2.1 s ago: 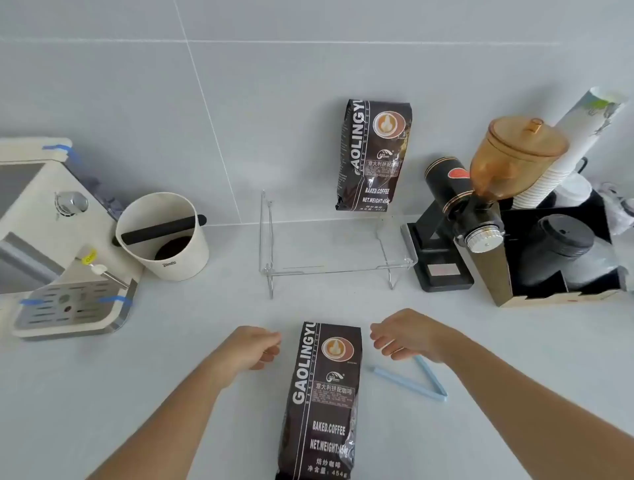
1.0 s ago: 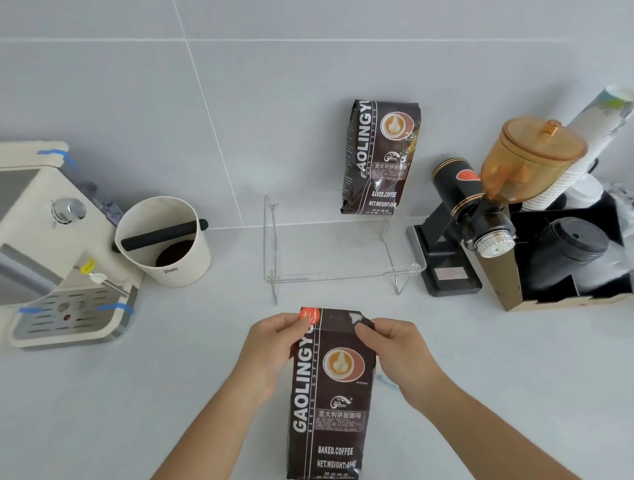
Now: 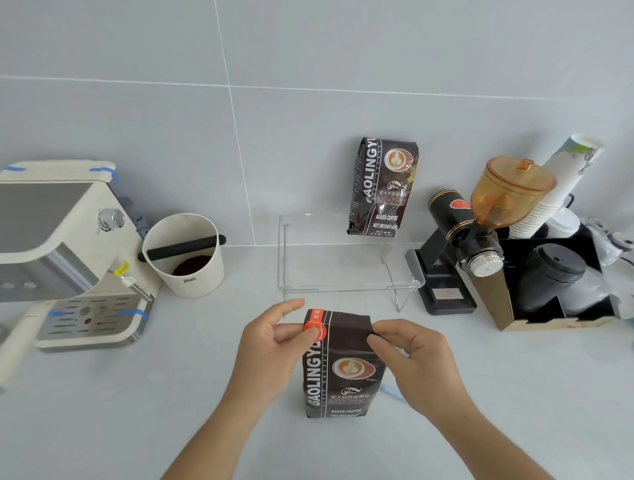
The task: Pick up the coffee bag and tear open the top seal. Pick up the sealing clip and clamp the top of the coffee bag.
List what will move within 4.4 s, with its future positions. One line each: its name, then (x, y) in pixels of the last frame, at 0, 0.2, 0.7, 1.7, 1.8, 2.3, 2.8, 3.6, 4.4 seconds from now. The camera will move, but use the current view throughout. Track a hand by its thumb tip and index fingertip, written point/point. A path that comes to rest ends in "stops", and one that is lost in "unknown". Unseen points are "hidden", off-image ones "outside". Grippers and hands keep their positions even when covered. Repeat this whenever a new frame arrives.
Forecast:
dark brown coffee bag: (342, 366) (342, 366) (342, 378) (342, 391) (343, 389) stops
light blue sealing clip: (393, 395) (393, 395) (393, 395) (393, 395) (393, 395) (393, 395) (422, 389) (446, 346) (350, 364)
left hand: (317, 329)/(311, 303) (318, 333)/(321, 303) (318, 337)/(325, 337) (323, 361)/(331, 358) (322, 359)/(330, 357) (317, 357)/(328, 357) (319, 358)/(325, 356) (327, 358)/(331, 348) (315, 351)/(329, 351)
right hand: (370, 339)/(368, 336) (366, 335)/(367, 318) (366, 340)/(364, 350) (362, 366)/(357, 365) (366, 363)/(354, 361) (418, 362)/(412, 359) (448, 407)/(448, 413) (473, 355)/(471, 356) (388, 346)/(381, 353)

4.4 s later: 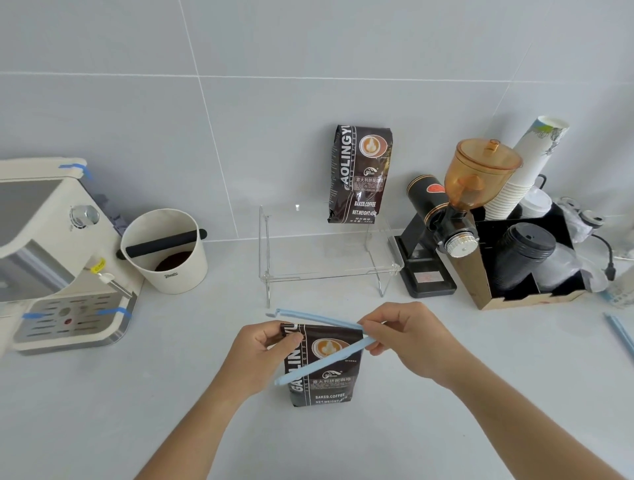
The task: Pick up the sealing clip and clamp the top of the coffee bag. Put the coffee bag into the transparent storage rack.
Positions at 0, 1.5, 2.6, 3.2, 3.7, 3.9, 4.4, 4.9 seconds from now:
dark brown coffee bag: (323, 366) (320, 366) (320, 370) (324, 371) (322, 353) (322, 323) (315, 212) (301, 156)
light blue sealing clip: (323, 340) (313, 335) (311, 338) (318, 337) (316, 316) (316, 283) (304, 147) (289, 87)
left hand: (295, 335)/(308, 333) (282, 340)/(284, 319) (283, 341)/(271, 343) (298, 384)/(299, 347) (298, 366)/(303, 345) (295, 339)/(301, 317) (283, 232)/(290, 207) (274, 172)/(280, 148)
right hand: (365, 325)/(358, 332) (355, 350)/(346, 338) (354, 349)/(346, 336) (356, 386)/(343, 361) (355, 361)/(338, 349) (357, 333)/(338, 323) (353, 220)/(334, 208) (332, 163)/(314, 153)

